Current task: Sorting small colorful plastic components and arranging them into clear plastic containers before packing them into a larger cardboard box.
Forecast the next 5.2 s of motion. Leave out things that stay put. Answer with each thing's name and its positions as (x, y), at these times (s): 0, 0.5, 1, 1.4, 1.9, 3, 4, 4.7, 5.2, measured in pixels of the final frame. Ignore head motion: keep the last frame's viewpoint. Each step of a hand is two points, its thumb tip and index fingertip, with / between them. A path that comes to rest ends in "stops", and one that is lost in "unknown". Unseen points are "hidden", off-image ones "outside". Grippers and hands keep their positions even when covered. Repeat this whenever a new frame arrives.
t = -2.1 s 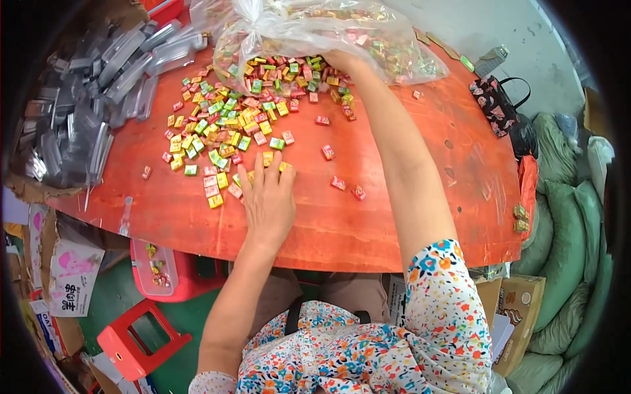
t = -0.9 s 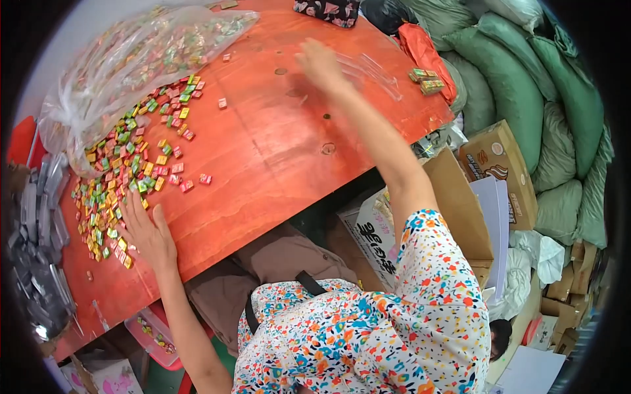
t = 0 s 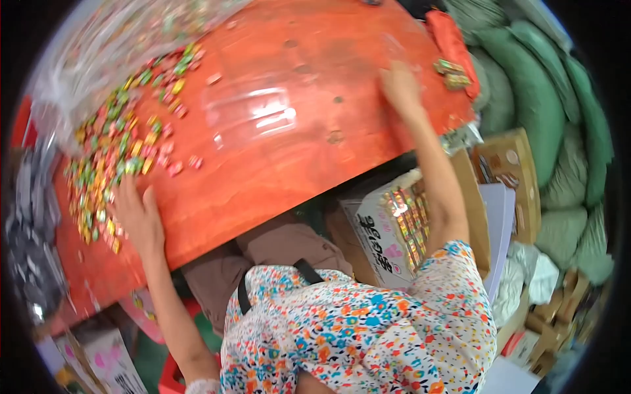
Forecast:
clear plastic tray: (396, 57) (411, 62) (342, 65) (223, 112) (194, 142) stops
clear plastic tray: (246, 96) (260, 95) (254, 112) (237, 128) (258, 120) stops
clear plastic tray: (252, 114) (269, 112) (283, 128) (284, 133) hidden hidden hidden hidden hidden
clear plastic tray: (258, 130) (272, 127) (290, 153) (297, 153) hidden hidden hidden hidden hidden
small green block: hidden hidden hidden hidden hidden (174, 171) (176, 203) (173, 200) (189, 194)
small red block: hidden hidden hidden hidden (179, 166) hidden (184, 191) (186, 194) (188, 190)
left hand: (146, 189)/(127, 173) (260, 119)/(238, 82) (289, 152)/(259, 116) (292, 163)/(257, 125) (151, 202)/(141, 194) (168, 218)/(158, 210) (179, 211)/(165, 200) (174, 210)/(161, 197) (192, 203)/(175, 185)
right hand: (377, 72)/(383, 73) (398, 71)/(404, 63) (360, 80)/(359, 75) (265, 94)/(257, 91) (197, 168)/(186, 154) (170, 180)/(166, 166) (193, 189)/(180, 174) (196, 128)/(186, 115) (201, 169)/(192, 158)

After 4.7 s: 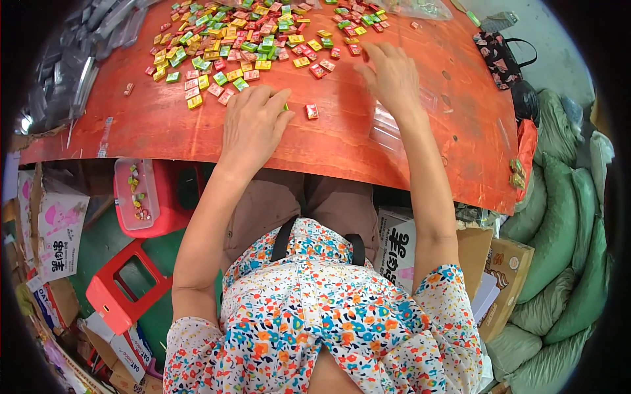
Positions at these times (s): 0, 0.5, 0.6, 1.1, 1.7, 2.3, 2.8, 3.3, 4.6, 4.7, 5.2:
small green block: (286, 106) (303, 114) (302, 114) (300, 112) (300, 112) (303, 109) stops
small yellow block: hidden hidden (298, 61) (292, 78) (285, 100) (293, 112) stops
small green block: hidden hidden hidden hidden hidden (282, 58) (283, 55) (278, 98) (286, 116) stops
small yellow block: hidden hidden hidden hidden hidden hidden hidden (340, 79) (347, 106) (348, 109) hidden
left hand: (286, 115)/(285, 95) (305, 122)/(305, 96) (308, 119)/(305, 92) (296, 55)/(292, 55) (282, 103)/(279, 95) (299, 122)/(285, 109) (284, 68)/(273, 54) (280, 103)/(270, 97) (273, 130)/(264, 108) (266, 126)/(256, 109) (288, 124)/(280, 100)
right hand: (352, 71)/(351, 55) (334, 103)/(331, 89) (329, 104)/(328, 89) (322, 43)/(320, 33) (344, 109)/(337, 91) (340, 114)/(333, 95) (320, 60)/(319, 46) (345, 80)/(337, 65) (347, 118)/(343, 98) (345, 119)/(342, 98) (337, 120)/(333, 95)

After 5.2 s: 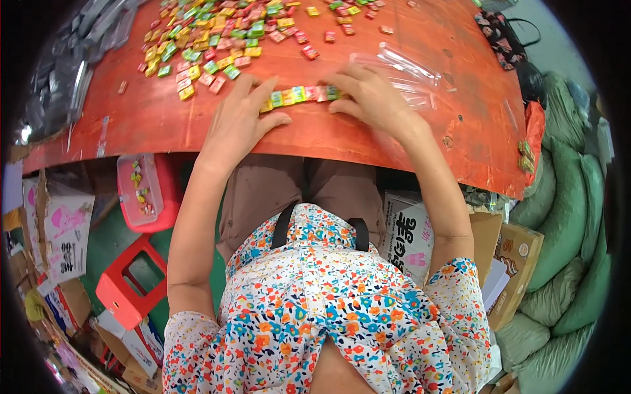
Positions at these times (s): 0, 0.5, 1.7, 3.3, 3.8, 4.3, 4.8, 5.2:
clear plastic tray: (409, 63) (409, 63) (416, 73) (426, 67) (426, 67) (426, 67) (426, 67) (424, 72)
clear plastic tray: (402, 82) (402, 82) (397, 82) (364, 93) stops
small green block: (299, 95) (350, 77) (394, 54) hidden hidden hidden hidden hidden
small red block: (311, 94) (361, 79) (403, 59) hidden hidden hidden hidden hidden
small pink block: (321, 94) (371, 80) (418, 72) stops
small green block: (331, 93) (378, 81) (419, 74) (427, 82) stops
small yellow block: (288, 97) (342, 77) (376, 50) hidden hidden hidden hidden hidden
small green block: (277, 98) (332, 78) (386, 52) hidden hidden hidden hidden hidden
left hand: (280, 110)/(270, 86) (336, 84)/(331, 69) (376, 100)/(375, 75) (368, 46)/(372, 40) (369, 46)/(372, 40) (379, 45)/(379, 37) (398, 59)/(399, 49) (396, 68)/(398, 59)
right hand: (331, 102)/(325, 78) (372, 90)/(372, 74) (423, 78)/(425, 68) (404, 55)/(401, 50) (400, 48)/(396, 40) (395, 48)/(391, 37) (411, 64)/(409, 50) (412, 74)/(412, 61)

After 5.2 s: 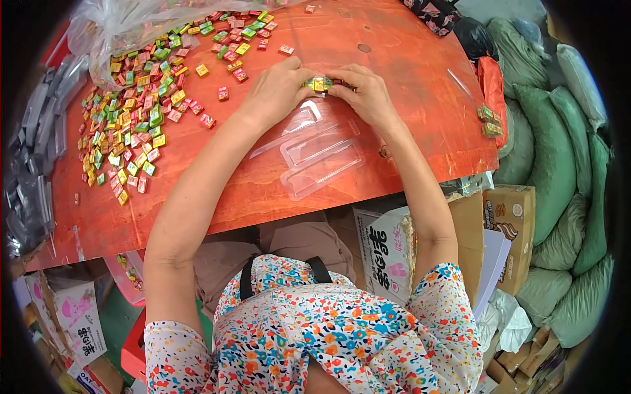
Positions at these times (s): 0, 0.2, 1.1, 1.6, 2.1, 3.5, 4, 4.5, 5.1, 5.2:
clear plastic tray: (327, 93) (323, 90) (346, 93) (342, 93) (339, 92) (348, 94) stops
clear plastic tray: (286, 128) (286, 128) (286, 128) (286, 128) (286, 128) (286, 128) (278, 129) (258, 130) (187, 181) (187, 181)
small yellow block: hidden hidden hidden hidden hidden (292, 90) (251, 151) (265, 154) (203, 171) (205, 169)
small red block: hidden hidden hidden hidden hidden hidden hidden (204, 124) (204, 124) (172, 119)
left hand: (311, 89)/(311, 78) (301, 87)/(303, 75) (322, 92)/(320, 83) (319, 95)/(320, 88) (316, 96)/(311, 95) (286, 92)/(293, 80) (247, 157)/(248, 142) (253, 165)/(256, 152) (198, 181)/(195, 168) (199, 181)/(194, 168)
right hand: (331, 87)/(328, 73) (323, 88)/(321, 75) (371, 100)/(371, 87) (358, 101)/(353, 87) (357, 102)/(354, 89) (394, 101)/(391, 91) (318, 125)/(312, 113) (317, 144)/(313, 132) (195, 109)/(193, 99) (190, 109)/(186, 100)

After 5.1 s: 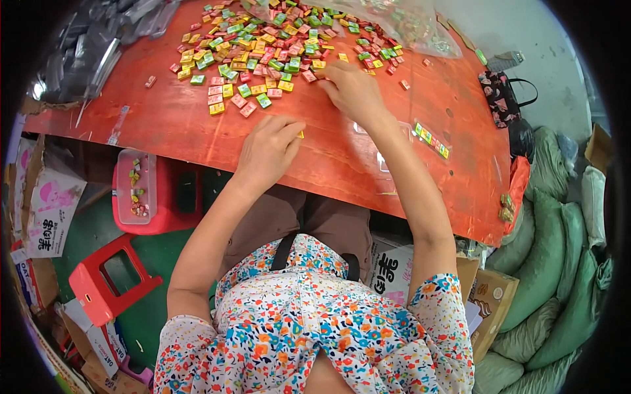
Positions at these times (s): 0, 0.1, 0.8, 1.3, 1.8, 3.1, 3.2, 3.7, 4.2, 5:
small red block: (309, 76) (311, 77) (330, 107) (310, 123) stops
small pink block: hidden hidden (312, 77) (312, 75) (318, 123) stops
small yellow block: hidden hidden hidden hidden (343, 57) (348, 60) (347, 67) (342, 117) (337, 123) hidden
left hand: (297, 139)/(301, 127) (297, 139)/(301, 126) (295, 139)/(298, 123) (290, 135)/(293, 118) (295, 125)/(295, 109) (291, 116)/(295, 102) (302, 92)/(301, 80) (322, 62)/(318, 55) (277, 128)/(277, 117) (260, 125)/(260, 108)
right hand: (323, 83)/(323, 74) (316, 80)/(315, 71) (330, 112)/(335, 103) (311, 76)/(311, 66) (321, 117)/(322, 107) (344, 63)/(342, 52) (343, 61)/(340, 51) (344, 117)/(339, 102) (331, 131)/(324, 109) (322, 130)/(318, 112)

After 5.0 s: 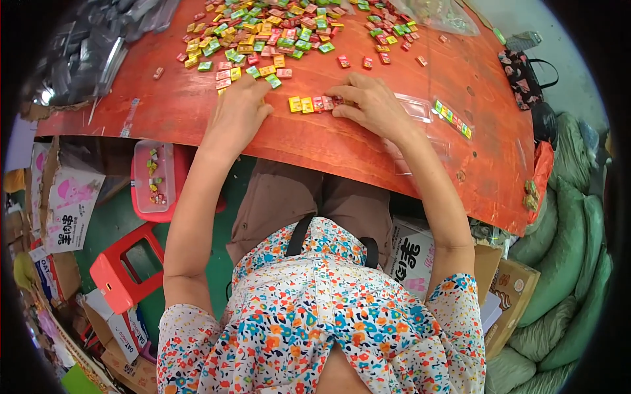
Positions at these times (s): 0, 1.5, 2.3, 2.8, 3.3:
small green block: hidden hidden (276, 80) (270, 98) (281, 112)
left hand: (270, 107)/(269, 90) (294, 111)/(289, 94) (301, 116)/(291, 94) (274, 105)/(271, 89) (296, 116)/(292, 99)

